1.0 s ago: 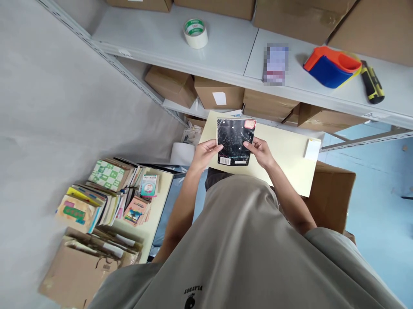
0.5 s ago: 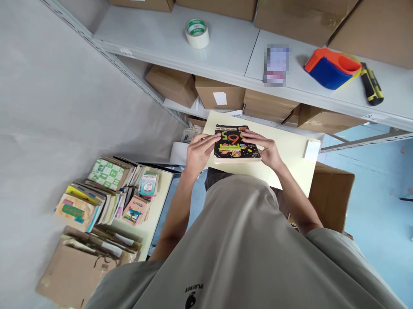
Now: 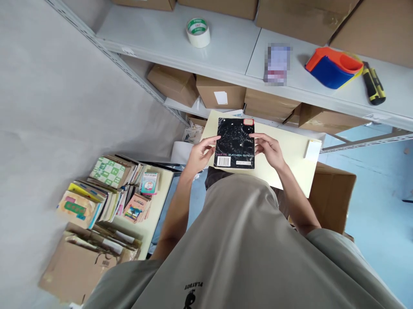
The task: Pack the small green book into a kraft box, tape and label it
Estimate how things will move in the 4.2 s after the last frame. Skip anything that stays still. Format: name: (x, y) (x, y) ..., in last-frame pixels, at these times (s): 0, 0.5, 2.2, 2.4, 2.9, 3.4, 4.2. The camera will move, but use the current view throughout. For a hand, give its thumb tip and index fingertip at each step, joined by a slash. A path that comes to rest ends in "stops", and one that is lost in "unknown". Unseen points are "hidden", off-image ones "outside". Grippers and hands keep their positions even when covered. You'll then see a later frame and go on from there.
black 365 book: (235, 142) (233, 141) (219, 129) stops
kraft cardboard box: (76, 270) (76, 270) (76, 270) (76, 270) (76, 270) (76, 270) outside
left hand: (218, 146)/(219, 139) (221, 142)/(220, 144) (214, 136)/(214, 135) (212, 142)/(212, 140) (167, 187)/(168, 183) (125, 245)/(115, 244) outside
right hand: (255, 141)/(248, 137) (249, 142)/(247, 146) unknown

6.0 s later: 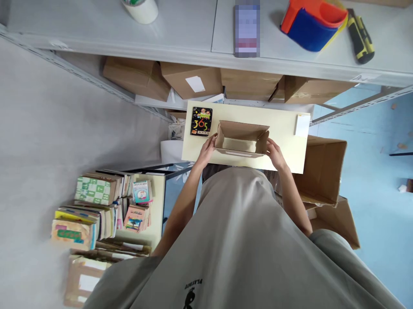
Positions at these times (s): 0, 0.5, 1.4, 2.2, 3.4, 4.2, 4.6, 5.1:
orange and blue tape dispenser: (314, 23) (314, 23) (314, 23) (314, 23) (304, 24) (308, 26) (253, 125) (236, 134)
left hand: (216, 136)/(218, 134) (222, 135)/(218, 135) (223, 138)/(221, 129) (223, 136)/(220, 134) (249, 64)/(251, 59) (244, 107)/(247, 101) (242, 143)/(240, 143) (227, 142)/(225, 138)
right hand: (265, 141)/(260, 137) (258, 136)/(261, 135) (257, 137)/(260, 127) (256, 132)/(263, 130) (294, 47)/(304, 35) (286, 55)/(307, 41) (245, 138)/(241, 129) (234, 143)/(232, 138)

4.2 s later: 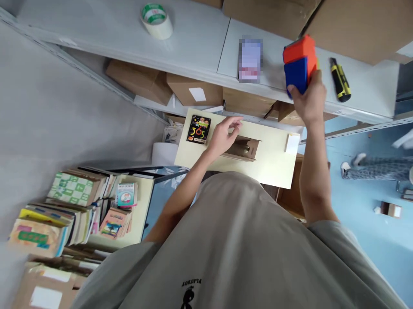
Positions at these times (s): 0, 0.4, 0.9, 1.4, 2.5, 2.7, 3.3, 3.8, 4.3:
orange and blue tape dispenser: (300, 65) (248, 140) (231, 146) (218, 153) (238, 144) (234, 140) (198, 134) (217, 132) (242, 139)
left hand: (242, 125)/(244, 120) (236, 157)/(234, 157) (223, 155)/(221, 150) (206, 138)/(205, 144) (208, 131)/(205, 137) (194, 123)/(194, 131) (127, 82)/(114, 64) (269, 122)/(293, 92) (264, 224)/(321, 206)
right hand: (281, 87)/(299, 77) (239, 153)/(237, 144) (229, 157)/(227, 151) (217, 164)/(222, 154) (221, 144)/(247, 149) (217, 139)/(243, 144) (190, 148)/(201, 138) (205, 152)/(208, 138) (232, 162)/(231, 143)

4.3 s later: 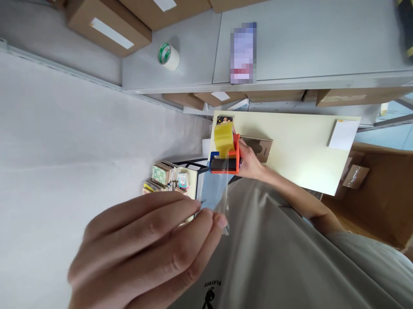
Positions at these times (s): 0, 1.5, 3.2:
orange and blue tape dispenser: (226, 153) (244, 151) (233, 148)
left hand: (183, 243)/(209, 250) (159, 168)/(153, 173) (240, 143)/(239, 140)
right hand: (216, 175)/(222, 154) (231, 168)/(244, 153) (222, 153)/(242, 155)

